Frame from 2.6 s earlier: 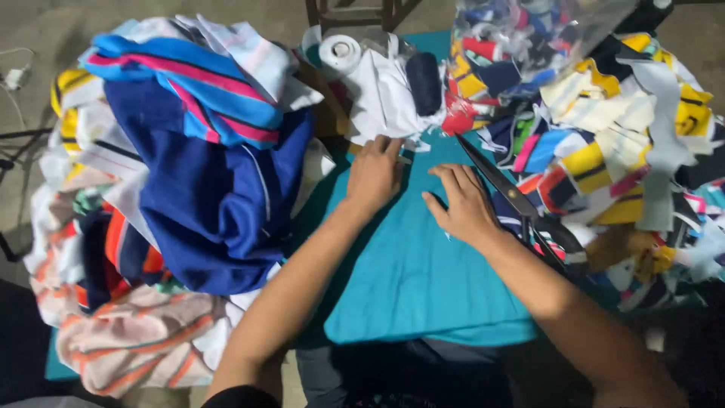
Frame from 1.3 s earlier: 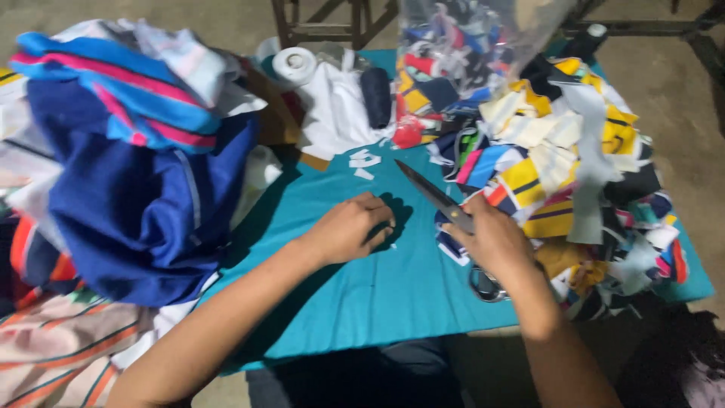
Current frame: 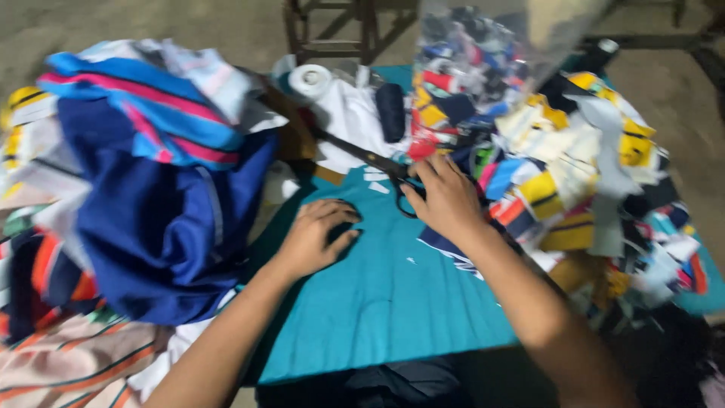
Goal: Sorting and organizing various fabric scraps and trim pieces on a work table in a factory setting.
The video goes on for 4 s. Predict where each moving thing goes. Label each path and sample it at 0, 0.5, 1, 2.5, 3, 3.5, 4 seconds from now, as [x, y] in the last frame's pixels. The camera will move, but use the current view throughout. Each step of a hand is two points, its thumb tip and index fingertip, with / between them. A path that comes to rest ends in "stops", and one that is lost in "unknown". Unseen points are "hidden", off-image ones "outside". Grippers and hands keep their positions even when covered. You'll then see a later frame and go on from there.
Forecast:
yellow and cream fabric with black stripes: [542, 195] [542, 195] [542, 195] [541, 178] [583, 172] [545, 183] [545, 183]
long pale grey fabric strip: [609, 170] [609, 170] [609, 170] [609, 170] [588, 187] hidden hidden
left hand: [357, 231]/[358, 223] [395, 212]/[387, 210] [471, 170]/[469, 163] [506, 177]/[503, 151] [561, 173]/[566, 166] [342, 193]/[340, 219] [339, 191]/[339, 205]
right hand: [406, 187]/[412, 176] [470, 225]/[472, 228] [482, 224]/[479, 231] [489, 216]/[487, 213] [497, 220]/[492, 233] [439, 259]/[425, 243] [301, 304]/[306, 315]

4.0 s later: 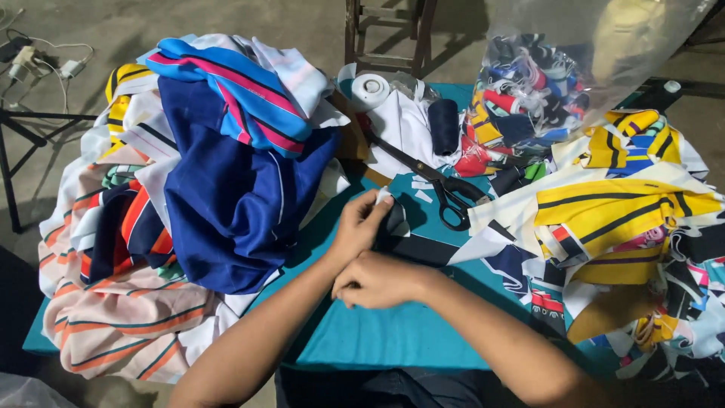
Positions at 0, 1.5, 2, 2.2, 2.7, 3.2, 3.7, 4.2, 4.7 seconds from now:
black and white fabric strip: [415, 247] [425, 191] [412, 208] stops
left hand: [390, 196]/[389, 210] [433, 192]/[427, 207] [423, 184]/[424, 189] [422, 184]/[422, 189] [422, 182]/[427, 182] stops
right hand: [343, 295]/[346, 307] [338, 273]/[339, 234] [303, 395]/[269, 336] outside/[253, 391] outside/[273, 363] outside/[335, 353] outside/[329, 342] outside/[336, 351] outside/[346, 356]

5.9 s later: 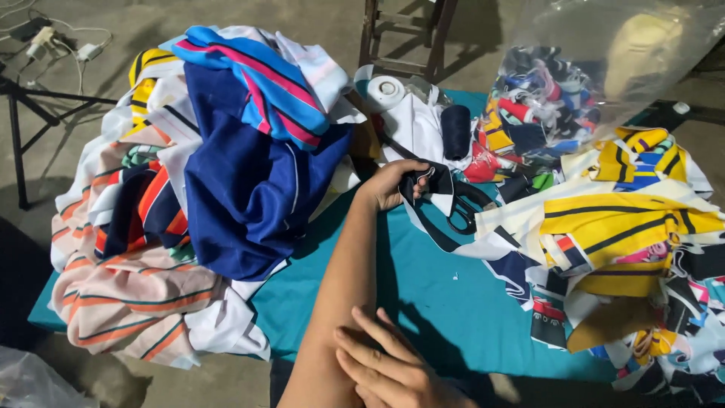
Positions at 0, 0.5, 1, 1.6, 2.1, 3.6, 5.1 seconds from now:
black and white fabric strip: [416, 199] [421, 180] [411, 201] [410, 205] [417, 212] [408, 211] [397, 212]
left hand: [429, 167]/[426, 170] [429, 175]/[427, 178] [415, 220]/[418, 203] [410, 211]/[415, 210] [431, 223]/[422, 226] [380, 200]/[390, 211] [382, 203]/[393, 209]
right hand: [358, 381]/[337, 353] [434, 254]/[441, 210] [419, 217]/[427, 158] [415, 222]/[427, 159] [410, 221]/[425, 158] [446, 194]/[439, 177] [419, 214]/[407, 191]

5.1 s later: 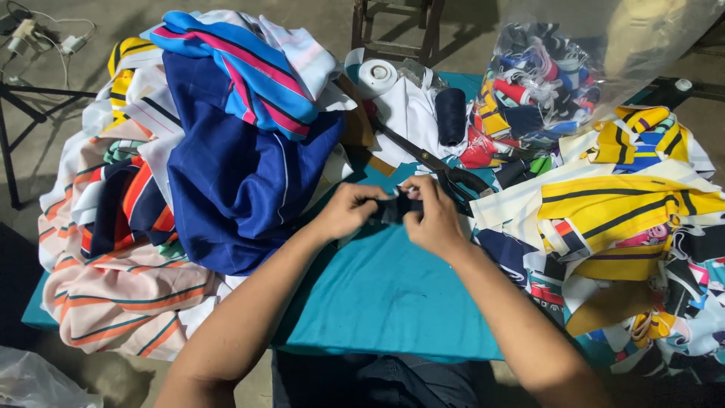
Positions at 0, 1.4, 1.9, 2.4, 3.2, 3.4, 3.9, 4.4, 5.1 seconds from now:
black and white fabric strip: [394, 209] [383, 190] [385, 196] [408, 209] [398, 219] [392, 212] [397, 204] [418, 187] [403, 197]
left hand: [379, 200]/[390, 206] [370, 185]/[382, 186] [355, 170]/[368, 168] [373, 200]/[392, 187] [388, 195]/[398, 185] [376, 182]/[388, 175] [399, 210]/[395, 208] [397, 219]/[395, 223] [400, 206]/[405, 217]
right hand: [418, 210]/[404, 187] [397, 190]/[400, 202] [393, 216]/[391, 219] [415, 223]/[397, 222] [393, 211]/[384, 212] [391, 207]/[379, 200] [393, 207]/[384, 187] [403, 200]/[402, 189] [391, 216]/[386, 201]

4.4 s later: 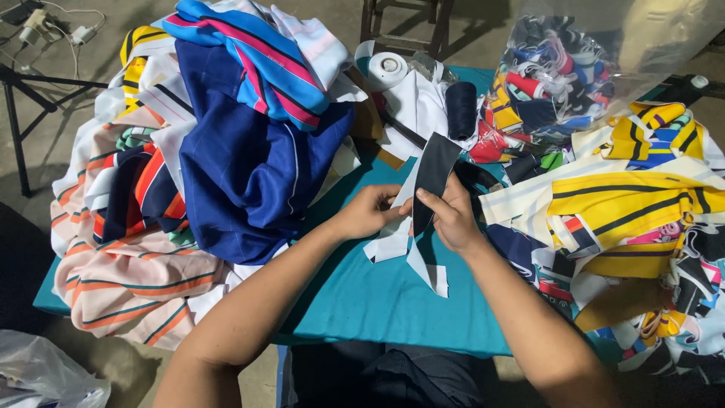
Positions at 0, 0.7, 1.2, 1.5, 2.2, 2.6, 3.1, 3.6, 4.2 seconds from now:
black and white fabric strip: [431, 177] [415, 186] [403, 186] [398, 176] [395, 198] [410, 203] [412, 207] [405, 211] [397, 197]
left hand: [409, 209]/[407, 213] [412, 196]/[417, 207] [392, 173]/[402, 157] [380, 165]/[379, 130] [369, 165]/[360, 140] [400, 179]/[401, 173] [405, 190]/[418, 176] [392, 188]/[407, 180] [386, 177]/[398, 164]
right hand: [416, 190]/[415, 178] [402, 206]/[398, 191] [396, 200]/[398, 197] [401, 195]/[397, 195] [402, 208]/[396, 210] [407, 198]/[397, 197] [409, 196]/[401, 193] [402, 205]/[392, 204] [458, 205]/[451, 153]

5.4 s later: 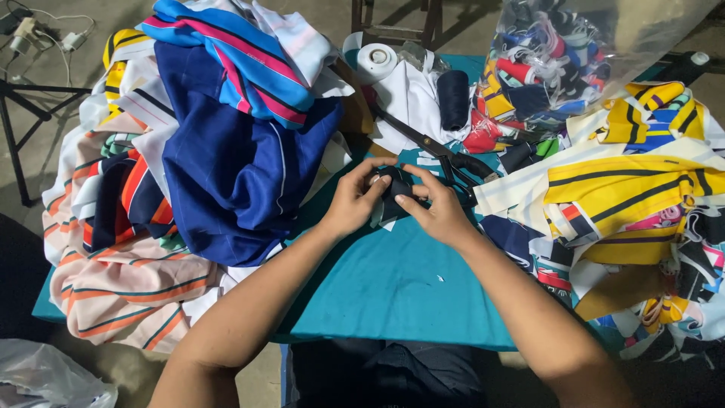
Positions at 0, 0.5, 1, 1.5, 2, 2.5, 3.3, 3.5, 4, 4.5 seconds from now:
black and white fabric strip: [393, 196] [395, 192] [407, 186] [408, 185] [400, 183] [402, 181] [393, 190] [395, 185] [412, 172] [407, 180]
left hand: [386, 176]/[396, 158] [381, 175]/[394, 154] [394, 189]/[397, 165] [394, 186]/[396, 172] [390, 184]/[395, 183] [393, 184]/[396, 186] [389, 185]/[386, 178] [387, 180]/[392, 172] stops
right hand: [400, 198]/[399, 166] [409, 203]/[403, 192] [414, 183]/[406, 179] [415, 185]/[410, 179] [413, 184]/[412, 175] [403, 196]/[410, 164] [397, 203]/[402, 188] [404, 192]/[403, 191] [436, 168]/[432, 171] [424, 175]/[421, 165]

